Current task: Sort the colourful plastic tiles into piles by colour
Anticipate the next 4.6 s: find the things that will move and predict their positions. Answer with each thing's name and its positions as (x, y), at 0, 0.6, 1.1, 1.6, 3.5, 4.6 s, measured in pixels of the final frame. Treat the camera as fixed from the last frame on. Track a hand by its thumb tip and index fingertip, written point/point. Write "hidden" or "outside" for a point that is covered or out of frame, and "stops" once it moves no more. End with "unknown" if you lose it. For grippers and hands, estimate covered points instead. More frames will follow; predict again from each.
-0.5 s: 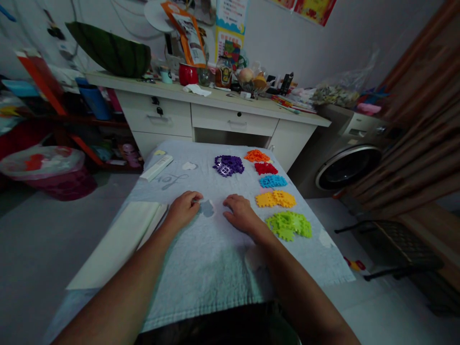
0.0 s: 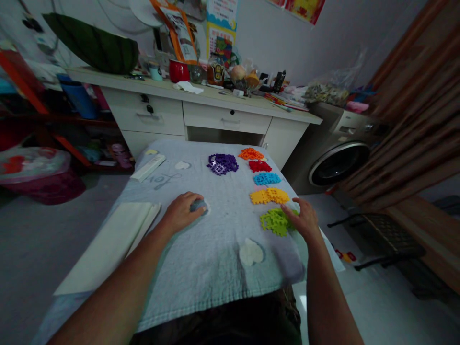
bunch of green tiles: (277, 221) (264, 219) (222, 205) (212, 194) (213, 196) (206, 209)
bunch of yellow tiles: (270, 196) (270, 196) (270, 196) (270, 196) (261, 193) (214, 196)
left hand: (205, 208)/(204, 202) (226, 239)/(226, 213) (229, 229)/(222, 192) (209, 200)/(202, 186) (215, 206)/(203, 185) (206, 199)/(193, 177)
right hand: (283, 206)/(291, 200) (261, 212)/(270, 206) (219, 199)/(224, 193) (256, 197)/(257, 195) (256, 192)/(267, 185) (231, 194)/(227, 177)

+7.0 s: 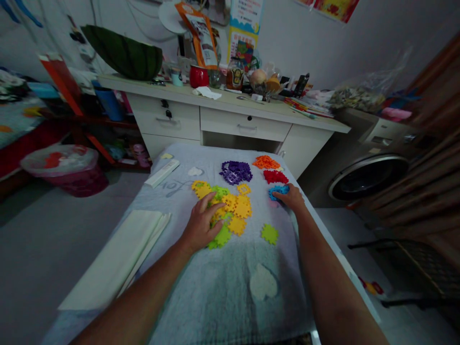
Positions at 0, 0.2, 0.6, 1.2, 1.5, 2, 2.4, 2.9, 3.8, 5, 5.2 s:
bunch of yellow tiles: (234, 207) (233, 207) (241, 201) stops
bunch of blue tiles: (278, 192) (274, 190) (243, 196) (225, 211) (222, 211) (225, 210) (225, 212) (240, 225) stops
bunch of red tiles: (275, 176) (275, 176) (275, 176) (275, 176) (275, 176) (275, 176) (275, 176) (272, 174) (259, 182) (219, 207) (216, 206)
blue plastic tile: hidden hidden (275, 191) (271, 190) (264, 192) (229, 199) hidden hidden hidden hidden hidden
red plastic tile: hidden hidden hidden hidden hidden hidden hidden hidden hidden (256, 183) (242, 182)
left hand: (221, 220)/(225, 206) (219, 217)/(218, 202) (223, 219)/(217, 199) (215, 210)/(213, 206) (204, 202)/(199, 191) (208, 206)/(205, 192) (214, 212)/(213, 201) (210, 209)/(209, 201) (210, 209)/(211, 201) (214, 213)/(214, 207) (207, 206)/(206, 201)
right hand: (274, 193)/(283, 186) (271, 195)/(276, 185) (238, 201)/(241, 184) (268, 195)/(273, 187) (266, 196)/(266, 192) (234, 202)/(231, 193) (230, 211)/(228, 199) (267, 175)/(276, 170) (257, 190)/(259, 179) (253, 188)/(256, 184) (241, 187)/(242, 184)

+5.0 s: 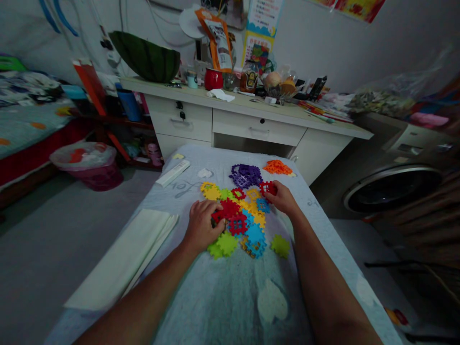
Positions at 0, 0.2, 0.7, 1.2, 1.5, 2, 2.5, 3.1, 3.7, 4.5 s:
bunch of purple tiles: (246, 175) (246, 175) (244, 174) (239, 173) (242, 174) (232, 196) (229, 229) (237, 234) (237, 225) (239, 227)
red plastic tile: (267, 189) (253, 187) hidden hidden hidden hidden hidden hidden hidden hidden
left hand: (222, 219)/(222, 212) (215, 210)/(215, 205) (217, 208)/(210, 194) (220, 212)/(216, 199) (221, 213)/(217, 201) (204, 202)/(209, 195) (216, 208)/(215, 197) (217, 211)/(218, 203) (217, 215)/(218, 203) (223, 225)/(222, 209)
right hand: (264, 194)/(267, 190) (252, 193)/(253, 189) (243, 179)/(253, 166) (236, 183)/(242, 167) (243, 182)/(247, 169) (227, 200)/(230, 181) (229, 216)/(221, 190) (247, 207)/(244, 203) (254, 207)/(249, 197) (250, 216)/(247, 208)

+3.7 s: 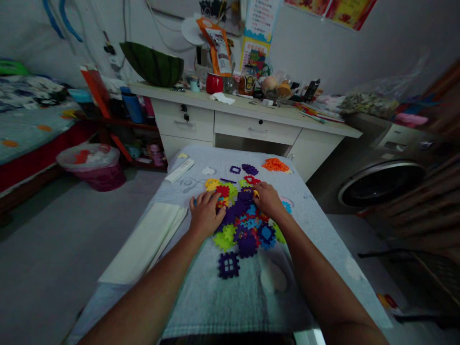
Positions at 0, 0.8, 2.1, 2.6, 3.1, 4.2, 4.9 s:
bunch of purple tiles: (240, 216) (242, 217) (237, 217) (246, 225) stops
left hand: (223, 207)/(222, 196) (228, 215)/(226, 202) (213, 203)/(215, 199) (213, 228)/(217, 212) (221, 217)/(223, 208) (223, 209)/(219, 195) (226, 213)/(224, 196)
right hand: (255, 199)/(250, 191) (251, 207)/(249, 201) (237, 229)/(235, 215) (260, 200)/(257, 194) (267, 197)/(265, 191) (254, 208)/(249, 198) (252, 209)/(249, 201)

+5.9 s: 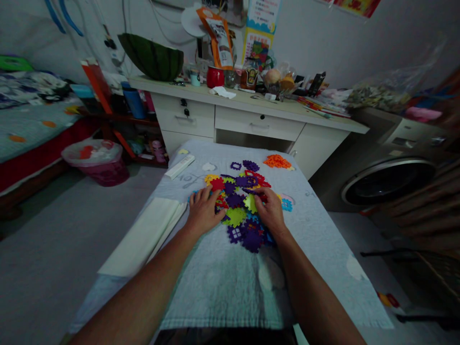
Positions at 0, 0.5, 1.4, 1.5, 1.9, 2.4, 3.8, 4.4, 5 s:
left hand: (224, 208)/(221, 192) (219, 201)/(219, 191) (227, 208)/(223, 193) (227, 208)/(223, 193) (227, 208)/(223, 193) (226, 207)/(221, 192) (222, 205)/(217, 192) (222, 206)/(220, 193) (225, 191)/(219, 179)
right hand: (256, 197)/(254, 194) (244, 208)/(235, 205) (248, 189)/(242, 176) (251, 189)/(245, 175) (267, 178)/(263, 170) (246, 180)/(244, 172) (241, 192)/(236, 191) (274, 190)/(270, 191) (253, 176)/(254, 171)

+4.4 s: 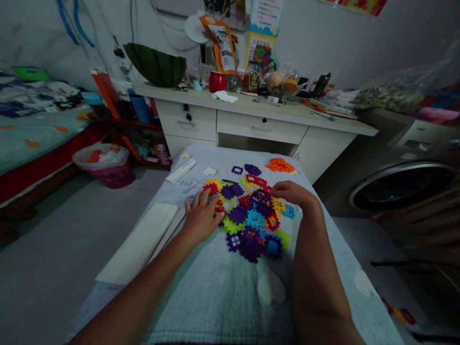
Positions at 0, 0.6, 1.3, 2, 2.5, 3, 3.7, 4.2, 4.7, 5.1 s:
bunch of orange tiles: (280, 166) (280, 166) (280, 166) (280, 166) (275, 162) (271, 162) (241, 196) stops
small bunch of orange tiles: hidden hidden hidden hidden hidden hidden (275, 163) (269, 163) (270, 168) (265, 172)
left hand: (221, 212)/(220, 199) (225, 196)/(219, 184) stops
right hand: (274, 196)/(271, 197) (254, 180)/(255, 175) (245, 171)/(248, 165) (245, 181)/(243, 175) (268, 165)/(283, 154) (272, 169)/(277, 159) (257, 176)/(254, 169) (262, 165)/(271, 159) (269, 170)/(271, 168) (258, 171)/(259, 170)

